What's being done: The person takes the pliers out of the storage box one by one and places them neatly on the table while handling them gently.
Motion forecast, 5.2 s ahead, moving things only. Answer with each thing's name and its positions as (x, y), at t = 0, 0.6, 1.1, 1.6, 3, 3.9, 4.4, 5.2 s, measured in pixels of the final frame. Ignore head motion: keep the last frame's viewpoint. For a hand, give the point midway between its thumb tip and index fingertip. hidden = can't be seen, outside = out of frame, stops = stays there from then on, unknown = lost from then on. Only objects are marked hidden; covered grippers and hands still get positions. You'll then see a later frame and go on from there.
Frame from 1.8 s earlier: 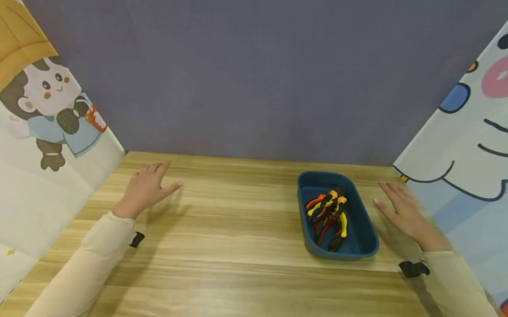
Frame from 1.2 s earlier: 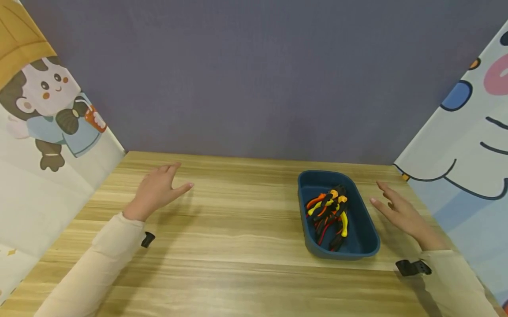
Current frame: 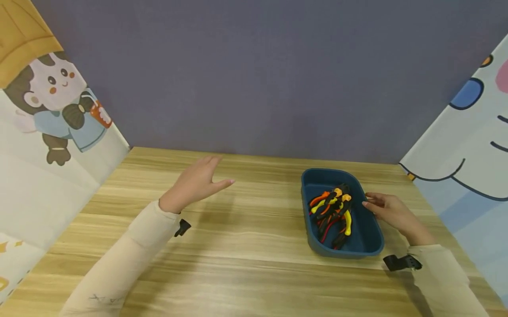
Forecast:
left hand: (229, 169) (252, 171) (271, 173) (289, 177) (336, 203) (359, 209) (356, 210) (350, 210)

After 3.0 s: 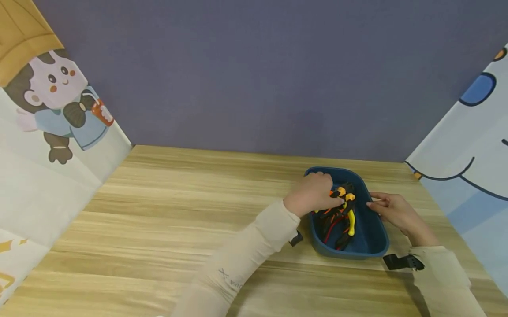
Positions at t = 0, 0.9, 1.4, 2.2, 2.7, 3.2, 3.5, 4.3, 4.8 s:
black and amber combination pliers: (344, 197) hidden hidden (349, 199) (342, 192) (328, 189) (314, 189) (297, 191) (289, 194)
left hand: (339, 203) (363, 209) (359, 210) (354, 209) (343, 204) (327, 208) (314, 208) (297, 208) (290, 211)

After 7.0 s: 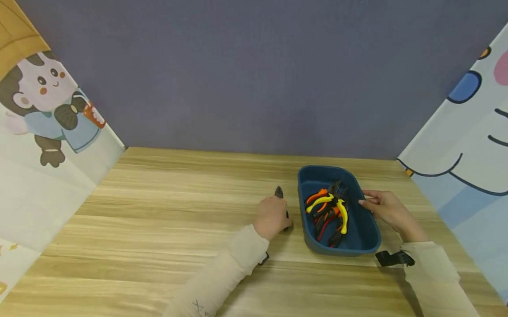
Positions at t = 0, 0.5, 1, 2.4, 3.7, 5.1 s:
yellow needle-nose pliers: (333, 200) (333, 200) (333, 200) (333, 200) (344, 220) (344, 221)
left hand: (288, 221) (288, 222) (288, 216) (356, 203) (352, 213) (351, 219)

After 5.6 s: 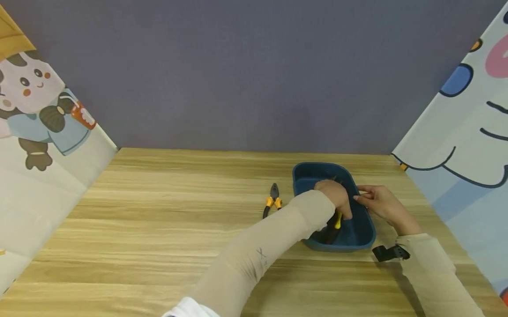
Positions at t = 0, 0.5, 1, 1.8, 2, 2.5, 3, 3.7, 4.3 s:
yellow needle-nose pliers: (339, 217) (337, 213) (334, 207) (304, 183) (296, 184) (272, 188) (259, 191) (246, 194) (244, 197)
left hand: (346, 217) (345, 210) (344, 204) (315, 197) (305, 198) (281, 203) (268, 204) (259, 208) (257, 212)

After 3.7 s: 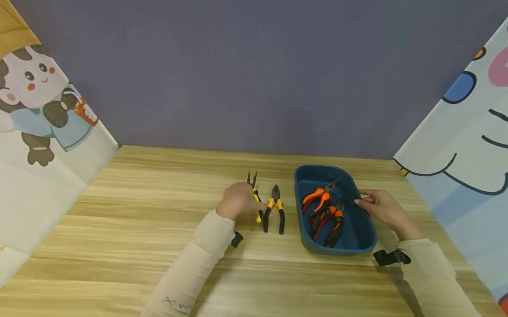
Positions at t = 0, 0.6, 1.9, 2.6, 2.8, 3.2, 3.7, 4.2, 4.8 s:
left hand: (260, 209) (258, 213) (256, 210) (256, 208) (255, 201) (264, 195) (296, 203) (323, 207) (337, 224)

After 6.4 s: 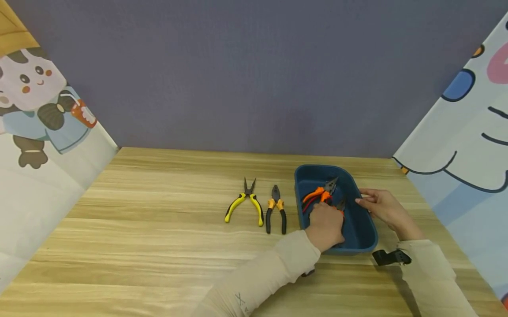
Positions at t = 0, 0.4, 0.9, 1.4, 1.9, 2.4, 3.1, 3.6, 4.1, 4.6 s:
black and orange long-nose pliers: (341, 217) (340, 219) (340, 218) (339, 212) (331, 202) (307, 202) (271, 196) (238, 192) (218, 193) (213, 196)
left hand: (343, 231) (342, 236) (341, 237) (340, 230) (332, 222) (306, 222) (272, 217) (240, 213) (220, 212) (215, 212)

